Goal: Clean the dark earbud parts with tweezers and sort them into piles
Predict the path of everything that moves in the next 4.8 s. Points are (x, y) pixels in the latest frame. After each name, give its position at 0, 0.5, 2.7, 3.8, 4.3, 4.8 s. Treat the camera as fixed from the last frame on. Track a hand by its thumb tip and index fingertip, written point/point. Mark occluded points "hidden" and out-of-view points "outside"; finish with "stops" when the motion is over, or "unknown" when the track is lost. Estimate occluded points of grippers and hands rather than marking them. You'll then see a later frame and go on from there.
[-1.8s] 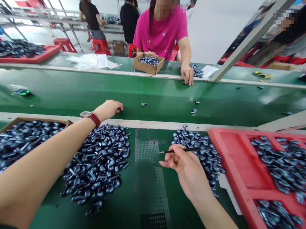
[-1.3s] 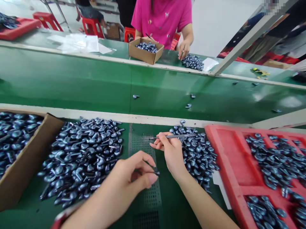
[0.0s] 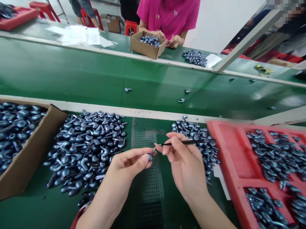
black tweezers: (181, 143) (217, 180) hidden outside (187, 164) (166, 156)
clear sheet of black mesh stickers: (147, 181) (147, 181) (147, 181) (143, 189) (160, 169) (160, 169)
dark blue earbud shell: (151, 156) (149, 172) (141, 172) hidden hidden hidden
left hand: (150, 156)/(153, 151) (152, 170)/(153, 164) (142, 175)/(143, 172) unknown
right hand: (172, 138)/(168, 137) (184, 170)/(177, 167) unknown

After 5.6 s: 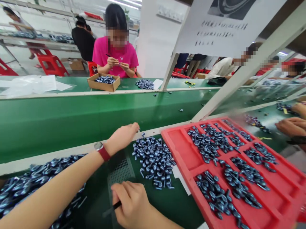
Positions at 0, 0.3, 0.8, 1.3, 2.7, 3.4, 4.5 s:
black tweezers: (116, 205) (116, 208) (132, 172) (124, 147) (124, 143) (124, 143) (123, 176)
dark blue earbud shell: hidden hidden hidden (125, 192) (119, 178) (120, 177) (111, 214)
left hand: (136, 135)/(136, 130) (159, 146)/(159, 144) (101, 199)/(108, 201) (112, 200)/(125, 182) (109, 181)/(113, 173) (110, 182)/(114, 174) (94, 199)/(101, 194)
right hand: (119, 196)/(111, 191) (119, 202)/(110, 198) (139, 156)/(122, 166) (112, 145)/(113, 144) (113, 143)/(113, 149) (113, 144)/(113, 148) (115, 179)/(110, 179)

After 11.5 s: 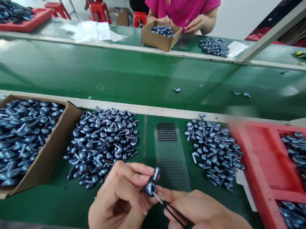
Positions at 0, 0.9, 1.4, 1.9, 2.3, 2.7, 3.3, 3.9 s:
black tweezers: hidden (184, 121) (182, 122) (183, 121) (183, 122) (183, 124) (247, 178) (260, 199)
dark blue earbud shell: (177, 90) (177, 90) (177, 90) (177, 90) (175, 82) (176, 95) hidden (165, 180)
left hand: (152, 185)/(148, 215) (121, 155)/(128, 148) (166, 168)/(165, 145) (163, 168)/(165, 146) (165, 93)/(159, 92) (170, 85)/(166, 83) (170, 170)/(161, 160) (176, 178)/(167, 173)

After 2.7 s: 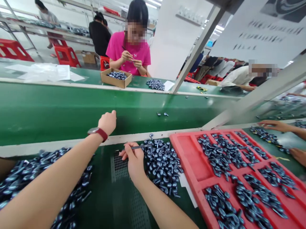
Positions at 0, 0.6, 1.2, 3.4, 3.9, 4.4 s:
black tweezers: (131, 148) (130, 185) (128, 197) hidden hidden (134, 147)
dark blue earbud shell: (105, 133) (57, 204) (48, 210) (46, 212) (48, 211) hidden
left hand: (121, 117)/(119, 116) (92, 200)/(94, 193) (91, 206)/(92, 204) (89, 210)/(84, 210) (88, 211)/(84, 209) (79, 193)/(84, 179)
right hand: (127, 142)/(124, 145) (126, 180)/(119, 180) (121, 194)/(115, 192) unknown

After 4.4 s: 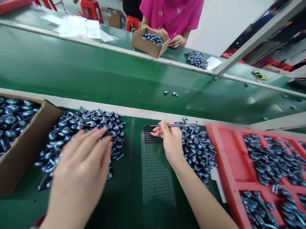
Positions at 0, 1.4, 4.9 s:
black tweezers: (173, 125) (167, 125) hidden
left hand: (120, 154)/(125, 144) (150, 102)/(150, 101) unknown

